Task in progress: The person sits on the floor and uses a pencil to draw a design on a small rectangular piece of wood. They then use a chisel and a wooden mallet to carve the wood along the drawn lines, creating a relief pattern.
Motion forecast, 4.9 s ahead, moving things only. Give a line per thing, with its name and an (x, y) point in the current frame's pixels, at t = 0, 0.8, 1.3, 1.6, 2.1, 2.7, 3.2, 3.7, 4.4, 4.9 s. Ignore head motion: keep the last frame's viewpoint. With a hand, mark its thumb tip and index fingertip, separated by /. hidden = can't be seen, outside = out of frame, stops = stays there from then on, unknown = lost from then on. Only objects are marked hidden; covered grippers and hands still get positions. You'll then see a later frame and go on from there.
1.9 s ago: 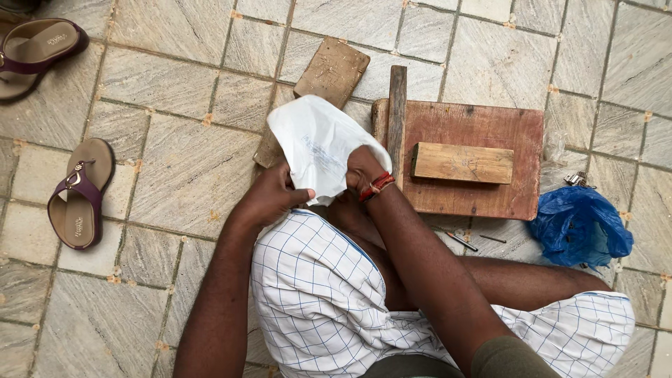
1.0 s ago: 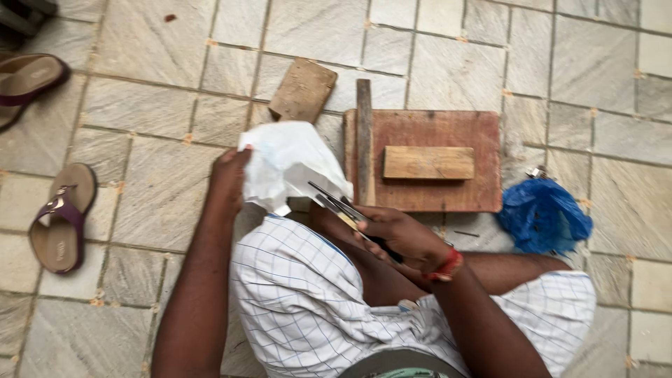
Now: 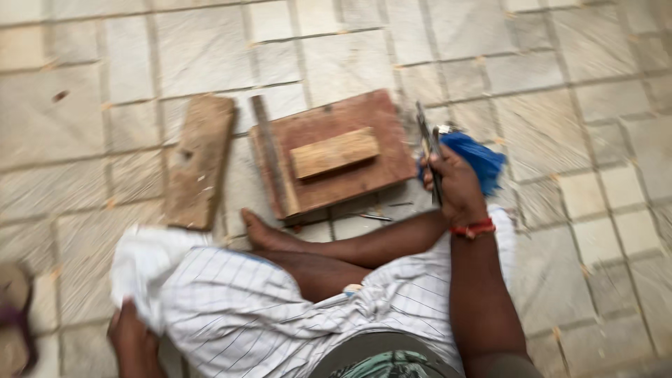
white plastic bag: (152, 268) (147, 289) stops
bunch of metal chisels: (430, 155) (444, 91) (408, 113) (423, 93) (207, 125) (145, 156) (231, 129) stops
thin dark chisel: hidden hidden hidden hidden hidden hidden (162, 187) (188, 196) (212, 160) (293, 137)
long wooden mallet stick: (273, 155) (273, 155) (280, 162) (290, 155) (256, 140) (256, 140) (256, 140) (277, 165) (355, 73) (407, 107)
reddish wooden work board: (334, 155) (344, 156) (337, 162) (347, 161) (331, 163) stops
small rectangular wood block: (334, 153) (334, 153) (340, 162) (349, 162) (341, 168) stops
left hand: (131, 294)/(136, 290) (297, 174)/(274, 167) (281, 180)/(260, 170) (284, 170)/(270, 162) (245, 140)/(251, 148) (182, 166)/(183, 167) (168, 188)/(172, 189) (197, 187)/(188, 193) (221, 170)/(221, 173) (305, 141)/(296, 140)
right hand: (432, 152)/(426, 152) (433, 99)/(433, 88) (406, 130)/(403, 120) (419, 124)/(419, 109) (253, 173)/(242, 144) (213, 185)/(211, 163) (231, 155)/(225, 145) (273, 151)/(260, 148) (379, 108)/(377, 109) (418, 144)/(407, 143)

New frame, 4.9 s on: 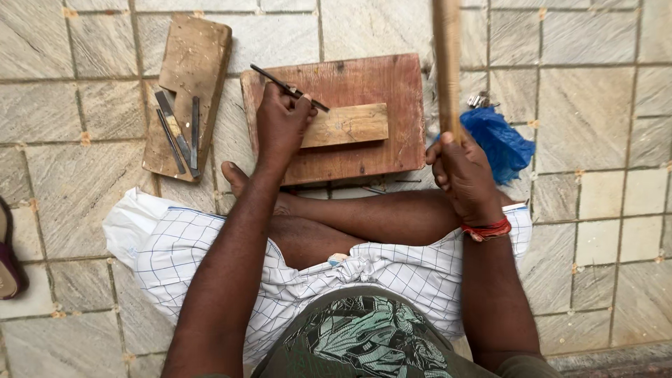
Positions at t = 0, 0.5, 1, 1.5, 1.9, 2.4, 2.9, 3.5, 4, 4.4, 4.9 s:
thin dark chisel: (290, 89) (303, 81) (300, 115) (292, 114) (297, 112) (302, 109) (307, 106) (316, 96) (326, 92) (326, 87) (330, 86)
long wooden mallet stick: (447, 73) (441, 88) (428, 95) (297, 84) (251, 92) (290, 95) (266, 70) (297, 41) (340, 57) (385, 42) (390, 60)
left hand: (305, 96)/(294, 92) (315, 95)/(304, 88) (319, 111)/(307, 112) (324, 116)/(309, 112) (326, 115)/(312, 114) (323, 112)/(310, 108) (326, 111)/(313, 106) (330, 105)/(318, 94) (333, 100)/(325, 90) (336, 100)/(327, 91) (338, 104)/(328, 89)
right hand: (449, 132)/(436, 122) (439, 128)/(449, 99) (426, 134)/(440, 102) (371, 143)/(373, 100) (341, 108)/(306, 76) (350, 101)/(317, 76) (337, 93)/(310, 62) (354, 83)/(338, 35) (382, 85)/(367, 43) (392, 73)/(382, 27) (414, 109)/(409, 61)

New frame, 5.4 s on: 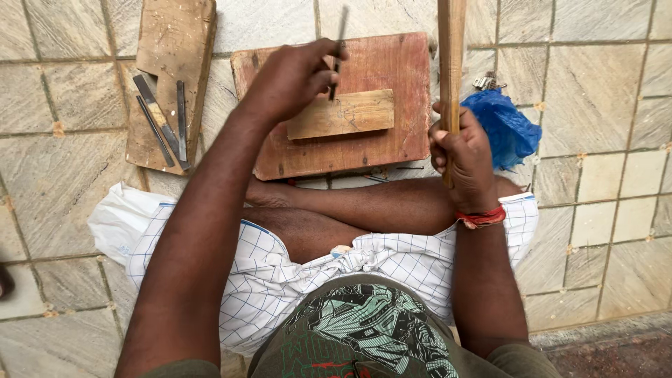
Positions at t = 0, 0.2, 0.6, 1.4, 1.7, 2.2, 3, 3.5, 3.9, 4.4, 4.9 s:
thin dark chisel: (338, 53) (354, 62) (363, 69) (364, 64) (361, 63) (357, 59) (348, 53) (348, 55) (346, 55) stops
long wooden mallet stick: (450, 73) (456, 74) (451, 79) (452, 59) (478, 50) (433, 44) (456, 33) (448, 41) (461, 33) (455, 33) (401, 31)
left hand: (337, 71)/(344, 56) (344, 77)/(352, 64) (348, 74)/(358, 70) (344, 70)/(354, 68) (341, 72)/(351, 65) (339, 67)/(347, 63) (334, 71)/(342, 55) (334, 74)/(338, 59) (333, 74)/(340, 60) (333, 75)/(337, 59) (334, 76)/(333, 60)
right hand: (439, 128)/(437, 105) (442, 121)/(440, 97) (439, 120)/(433, 96) (446, 115)/(445, 94) (450, 100)/(452, 79) (449, 100)/(443, 74) (455, 75)/(455, 45) (440, 76)/(448, 26) (443, 74)/(452, 34) (442, 71)/(449, 25) (437, 84)/(438, 38)

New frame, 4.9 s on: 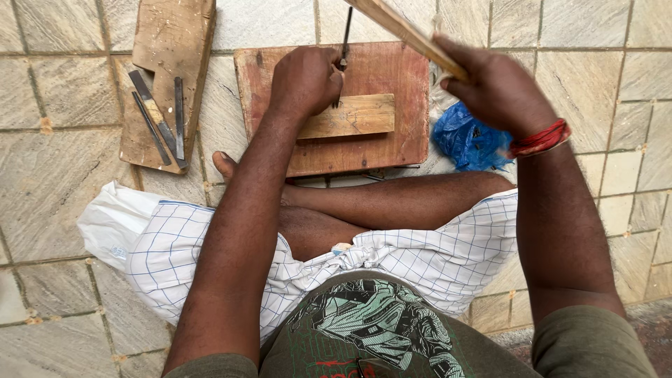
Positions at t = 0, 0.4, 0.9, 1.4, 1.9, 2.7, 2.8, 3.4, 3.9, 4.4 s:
thin dark chisel: (343, 56) (340, 55) (333, 60) (311, 98) (282, 101) (290, 126) (289, 129) (296, 136) hidden hidden
long wooden mallet stick: (404, 34) (447, 30) (387, 39) (468, 65) (476, 73) (452, 82) (447, 85) (395, 92) (265, 159) (287, 143)
left hand: (335, 78)/(335, 62) (333, 80)/(331, 63) (328, 85)/(325, 66) (326, 110)/(321, 105) (299, 109)/(293, 106) (302, 119)/(293, 118) (303, 121)/(299, 118) (306, 126)/(306, 112) (313, 123)/(295, 118) (316, 123)/(309, 122)
right hand: (439, 87)/(440, 41) (437, 71)/(444, 15) (437, 81)/(438, 37) (453, 107)/(461, 78) (472, 104)/(454, 95) (442, 114)/(443, 92) (441, 114)/(443, 91) (402, 150)/(421, 90) (363, 146)/(337, 111) (347, 120)/(320, 98)

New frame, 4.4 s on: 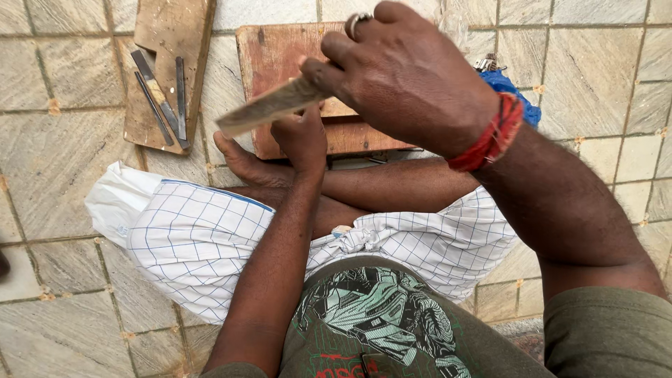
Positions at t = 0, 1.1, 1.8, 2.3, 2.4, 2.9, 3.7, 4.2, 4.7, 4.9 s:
thin dark chisel: hidden (322, 96) (304, 85) (312, 88) (306, 83) (313, 49) (327, 51) (332, 51) stops
long wooden mallet stick: (278, 103) (275, 85) (270, 62) (313, 69) (309, 50) (461, 61) (417, 56) (432, 42) (464, 25) (422, 30)
left hand: (314, 97)/(307, 97) (318, 90)/(311, 94) (316, 88)/(302, 85) (320, 88)/(302, 81) (323, 83)/(308, 76) (321, 65)/(317, 36) (328, 62)/(330, 42) (333, 62)/(336, 46) (337, 60)/(335, 53) (330, 62)/(333, 49)
right hand: (338, 80)/(310, 56) (335, 69)/(309, 42) (345, 68)/(329, 32) (372, 89)/(363, 39) (385, 87)/(383, 38) (463, 92)/(445, 87) (432, 100)/(432, 64) (436, 73)/(444, 30) (442, 38)/(441, 23) (428, 52)/(433, 28)

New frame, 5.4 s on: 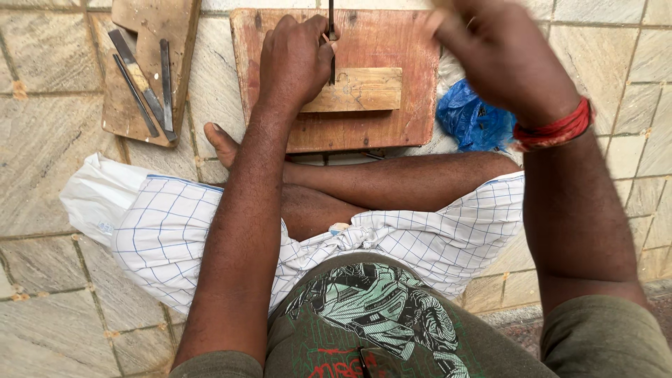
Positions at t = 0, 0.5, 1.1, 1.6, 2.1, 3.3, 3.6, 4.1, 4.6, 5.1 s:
thin dark chisel: (332, 37) (329, 36) (322, 34) (318, 36) (312, 37) (305, 57) (284, 54) (204, 25) (195, 32) (159, 23)
long wooden mallet stick: (445, 8) (456, 3) outside outside hidden outside (547, 25) outside outside (535, 25)
reddish wooden work board: (335, 81) (335, 81) (335, 81) (335, 81) (335, 81) (335, 81) (335, 81) (329, 50) (319, 38) (311, 36)
small rectangular wood block: (346, 89) (346, 89) (346, 89) (346, 89) (346, 89) (346, 89) (346, 89) (328, 52) (318, 38) (310, 33)
left hand: (325, 48)/(325, 31) (324, 49)/(323, 37) (320, 48)/(318, 40) (315, 48)/(315, 42) (313, 52)/(311, 47) (318, 62)/(310, 61) (296, 58)/(293, 52) (225, 43)/(215, 45) (208, 40)/(206, 43) (197, 41)/(194, 29)
right hand: (432, 35)/(430, 6) (429, 25)/(429, 5) (423, 6)/(431, 1) (396, 22)/(400, 5) (385, 24)/outside (438, 50)/outside (499, 63)/(503, 51) (424, 43)/(429, 38) (427, 33)/(429, 19) (536, 76)/(524, 75)

